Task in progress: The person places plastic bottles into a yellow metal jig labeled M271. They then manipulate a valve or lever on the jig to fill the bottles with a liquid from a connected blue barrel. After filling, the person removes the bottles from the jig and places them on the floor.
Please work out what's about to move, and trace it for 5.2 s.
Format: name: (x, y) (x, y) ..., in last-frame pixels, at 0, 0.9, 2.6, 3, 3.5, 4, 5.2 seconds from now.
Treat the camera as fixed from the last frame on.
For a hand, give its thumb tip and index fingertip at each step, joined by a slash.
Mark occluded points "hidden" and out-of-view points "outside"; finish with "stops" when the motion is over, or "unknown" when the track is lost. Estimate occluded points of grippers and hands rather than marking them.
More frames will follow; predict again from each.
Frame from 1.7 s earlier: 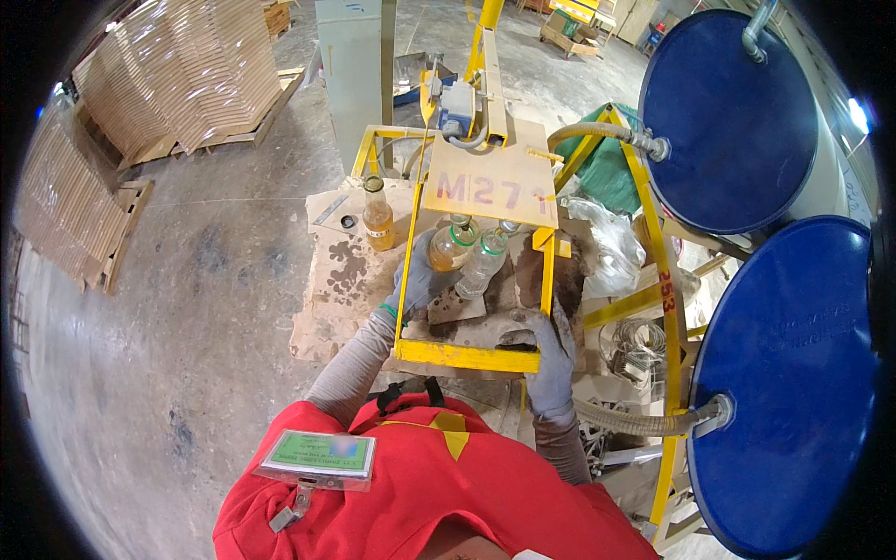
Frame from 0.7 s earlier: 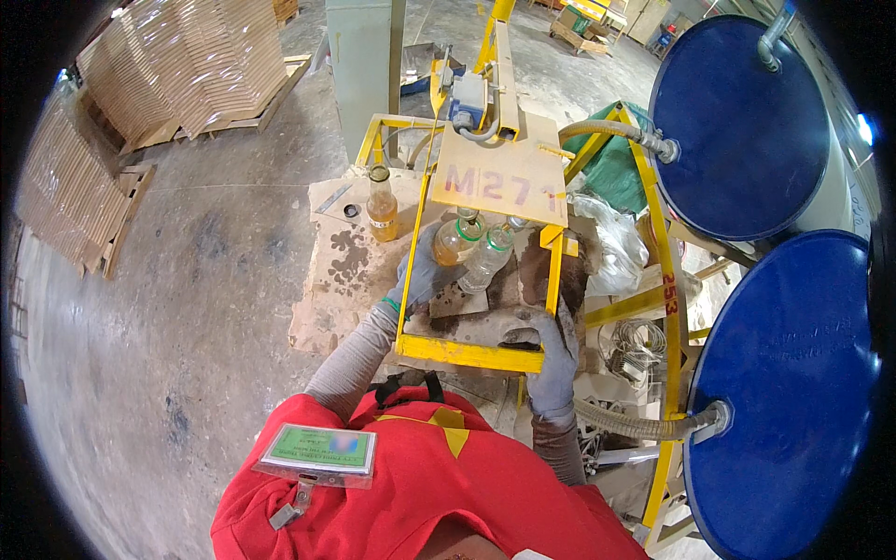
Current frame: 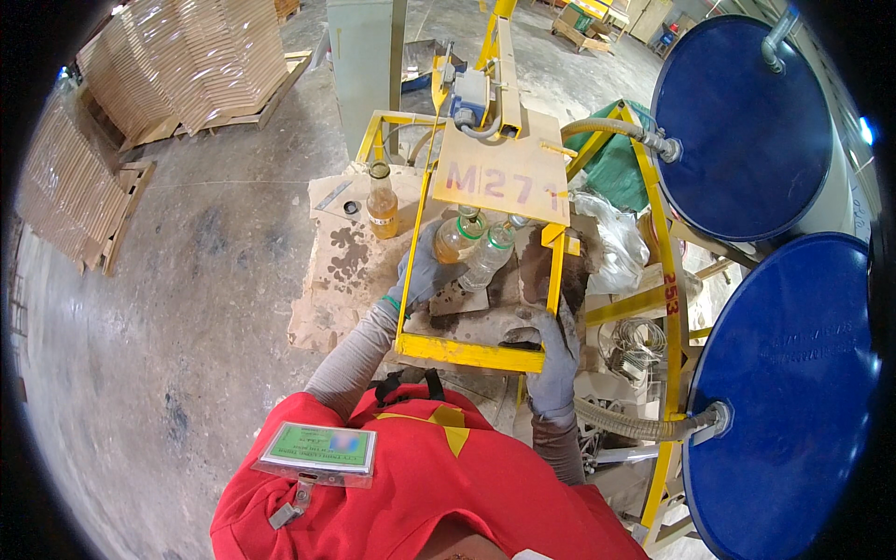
right hand: (534, 336)/(533, 313) (542, 332)/(543, 306) (534, 333)/(533, 307) (525, 329)/(540, 303) (521, 321)/(533, 296) (526, 321)/(536, 295) (525, 332)/(531, 309)

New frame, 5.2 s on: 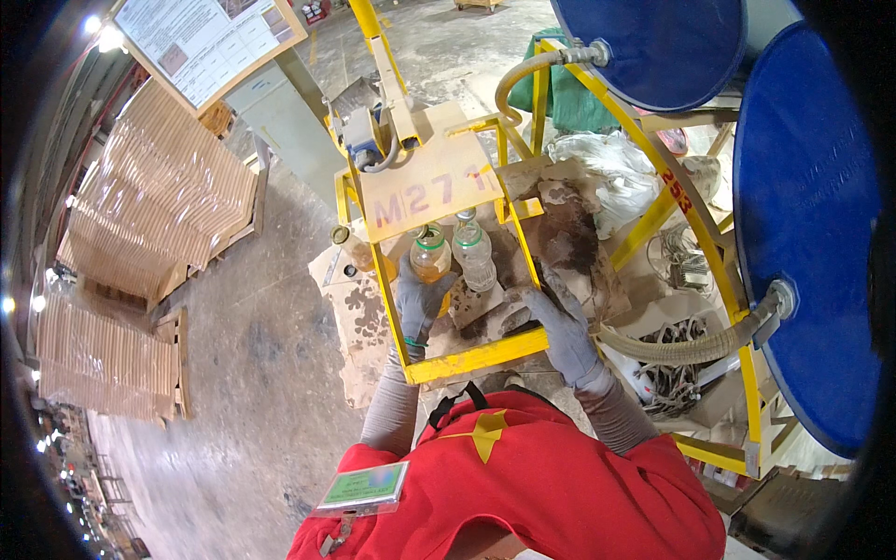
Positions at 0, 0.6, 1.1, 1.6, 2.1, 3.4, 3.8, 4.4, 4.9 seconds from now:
clear plastic bottle with green neck ring and amber liquid: (430, 258) (432, 256) (439, 250) (445, 247) (440, 249) (435, 256) stops
right hand: (531, 310)/(526, 286) (538, 298)/(536, 267) (538, 302)/(525, 285) (537, 312)/(527, 289) (539, 302)/(526, 284) (536, 307)/(524, 287) (537, 297)/(525, 291) (530, 301)/(527, 277) (531, 299)/(523, 278)

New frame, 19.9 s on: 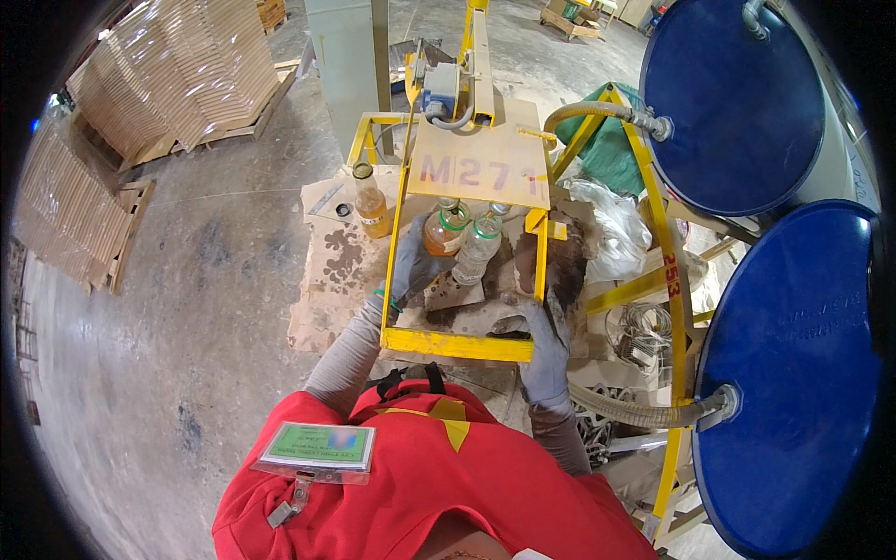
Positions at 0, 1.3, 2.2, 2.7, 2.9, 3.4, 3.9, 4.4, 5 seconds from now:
right hand: (522, 331)/(521, 304) (524, 328)/(522, 300) (519, 330)/(523, 300) (524, 327)/(523, 301) (525, 330)/(526, 301) (519, 332)/(520, 301) (524, 326)/(524, 295) (521, 324)/(517, 302) (541, 308)/(551, 286)

